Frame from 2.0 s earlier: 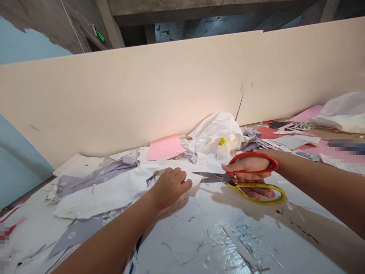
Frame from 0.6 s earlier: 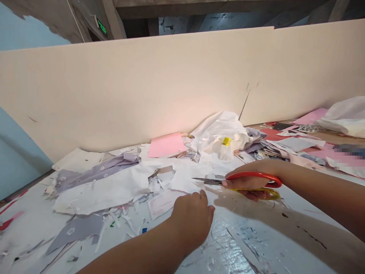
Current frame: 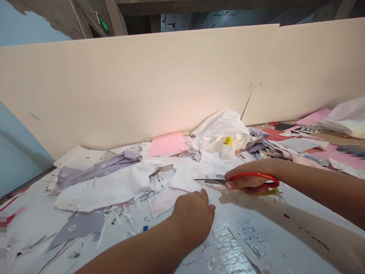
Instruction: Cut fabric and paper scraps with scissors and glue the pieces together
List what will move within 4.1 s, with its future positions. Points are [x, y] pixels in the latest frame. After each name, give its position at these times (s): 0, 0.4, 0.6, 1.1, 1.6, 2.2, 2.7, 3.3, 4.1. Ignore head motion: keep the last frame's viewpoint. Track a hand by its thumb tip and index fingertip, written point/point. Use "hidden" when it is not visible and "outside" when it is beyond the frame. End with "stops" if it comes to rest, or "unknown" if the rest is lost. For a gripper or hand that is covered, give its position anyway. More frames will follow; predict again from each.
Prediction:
scissors with red and yellow handles: [235, 182] [233, 180] [225, 180] [234, 179] [238, 179] [228, 178] [226, 180] [225, 179] [220, 180]
left hand: [211, 204]/[204, 190] [211, 204]/[204, 189] [212, 203]/[203, 188] [211, 203]/[204, 189] [212, 203]/[204, 191] [211, 204]/[205, 196] stops
right hand: [224, 186]/[253, 193] [220, 179]/[256, 196] [214, 177]/[250, 193] [223, 185]/[241, 190] [230, 184]/[242, 185] [216, 180]/[236, 188] [213, 186]/[233, 190] [215, 187]/[230, 186] [209, 188]/[227, 188]

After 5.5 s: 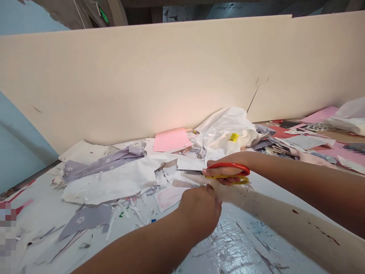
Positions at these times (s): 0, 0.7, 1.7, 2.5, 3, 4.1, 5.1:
scissors with red and yellow handles: [216, 171] [207, 172] [205, 173] [197, 168] [197, 171] [225, 154] [224, 154]
small white fabric piece: [191, 180] [191, 181] [191, 180] [189, 180] [188, 181] [202, 174] [198, 170]
left hand: [218, 199]/[211, 192] [218, 199]/[210, 195] [218, 199]/[211, 193] [219, 198]/[210, 195] [218, 201]/[211, 196] [198, 181]/[200, 188] [200, 157]/[201, 163]
right hand: [203, 175]/[220, 180] [196, 177]/[220, 185] [201, 179]/[208, 173] [192, 178]/[202, 171] [188, 182]/[206, 176] [216, 149]/[225, 157] [210, 159]/[219, 151]

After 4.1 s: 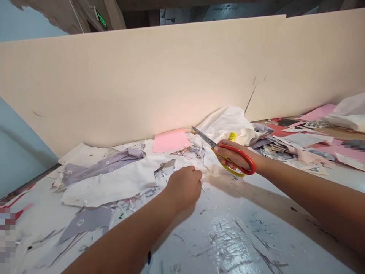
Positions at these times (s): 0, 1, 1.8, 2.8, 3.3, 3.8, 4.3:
scissors with red and yellow handles: [222, 153] [221, 153] [221, 152] [228, 143] [223, 155] [221, 160] [221, 161]
small white fabric piece: [201, 174] [196, 170] [204, 168] [191, 159] [176, 144] [184, 144] [187, 143]
left hand: [197, 181]/[199, 188] [198, 157]/[198, 163] [205, 160]/[205, 170] [193, 150]/[194, 157] [174, 139]/[172, 142] [180, 144]/[175, 135] [184, 146]/[176, 127]
right hand: [213, 149]/[222, 157] [207, 159]/[217, 151] [209, 164]/[218, 151] [222, 144]/[229, 140] [221, 170]/[223, 151] [221, 174]/[221, 156] [218, 173]/[221, 159]

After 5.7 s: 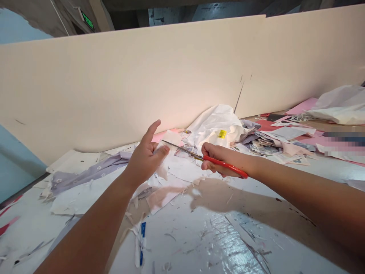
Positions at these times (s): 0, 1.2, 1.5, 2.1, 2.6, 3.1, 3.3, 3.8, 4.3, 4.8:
scissors with red and yellow handles: [206, 159] [206, 159] [205, 162] [205, 166] [206, 166] [206, 166] [205, 166] [210, 167] stops
small white fabric piece: [170, 144] [153, 174] [153, 171] [154, 164] stops
left hand: [169, 148]/[159, 123] [157, 158]/[160, 144] [170, 171]/[172, 173] [171, 186]/[174, 186] [172, 185]/[175, 186] [174, 185]/[177, 187] [172, 181]/[172, 182] [175, 176]/[174, 175] [152, 192]/[161, 183] [151, 194]/[151, 194]
right hand: [200, 169]/[209, 159] [201, 168]/[210, 156] [202, 170]/[209, 159] [206, 172]/[207, 163] [206, 169]/[210, 166] [212, 170]/[213, 168] [210, 170]/[213, 167] [181, 182]/[181, 177] [164, 192]/[168, 191] [163, 195]/[169, 199]

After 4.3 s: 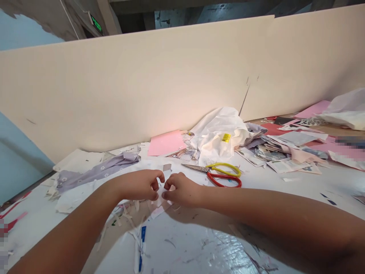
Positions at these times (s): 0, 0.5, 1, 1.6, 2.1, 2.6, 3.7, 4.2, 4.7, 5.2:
left hand: [153, 196]/[162, 187] [152, 198]/[152, 197] [152, 197]/[151, 197] [153, 198]/[153, 191] [154, 204]/[157, 191] [154, 204]/[157, 190] [152, 202]/[156, 189] [154, 206]/[157, 192] [153, 198]/[157, 192] [151, 188]/[150, 184]
right hand: [165, 196]/[169, 195] [164, 199]/[169, 203] [162, 201]/[169, 203] [161, 200]/[162, 195] [161, 201]/[166, 199] [174, 172]/[171, 170] [164, 198]/[162, 197] [165, 200]/[164, 200] [162, 199]/[159, 197] [162, 192]/[161, 194]

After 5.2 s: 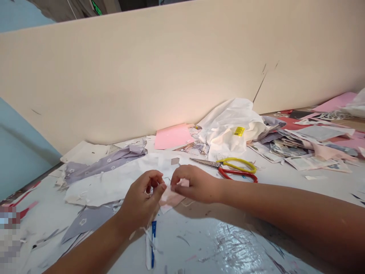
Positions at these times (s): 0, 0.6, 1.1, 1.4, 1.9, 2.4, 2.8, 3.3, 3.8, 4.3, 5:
scissors with red and yellow handles: [225, 167] [225, 167] [225, 167] [225, 167] [225, 167] [225, 167] [225, 167] [225, 167] [230, 162] [217, 152] [217, 169]
small white fabric piece: [164, 161] [164, 161] [169, 168] [164, 161] [158, 169] [162, 173] [170, 185] [158, 173] [152, 174] [155, 178] [150, 172]
left hand: [162, 183]/[160, 178] [156, 174]/[160, 178] [160, 182]/[165, 179] [162, 186]/[161, 164] [153, 171]/[159, 169] [151, 171]/[155, 177] [165, 185]/[168, 182] [160, 178]/[157, 173] [155, 179]/[142, 182] [159, 183]/[157, 175] [151, 177]/[142, 180]
right hand: [174, 187]/[173, 189] [192, 161]/[184, 143] [173, 169]/[164, 162] [170, 169]/[161, 155] [167, 166]/[171, 162] [176, 175]/[179, 172] [177, 184]/[180, 185] [233, 177]/[228, 168] [244, 169]/[238, 155] [214, 160]/[224, 148] [208, 167]/[216, 168]

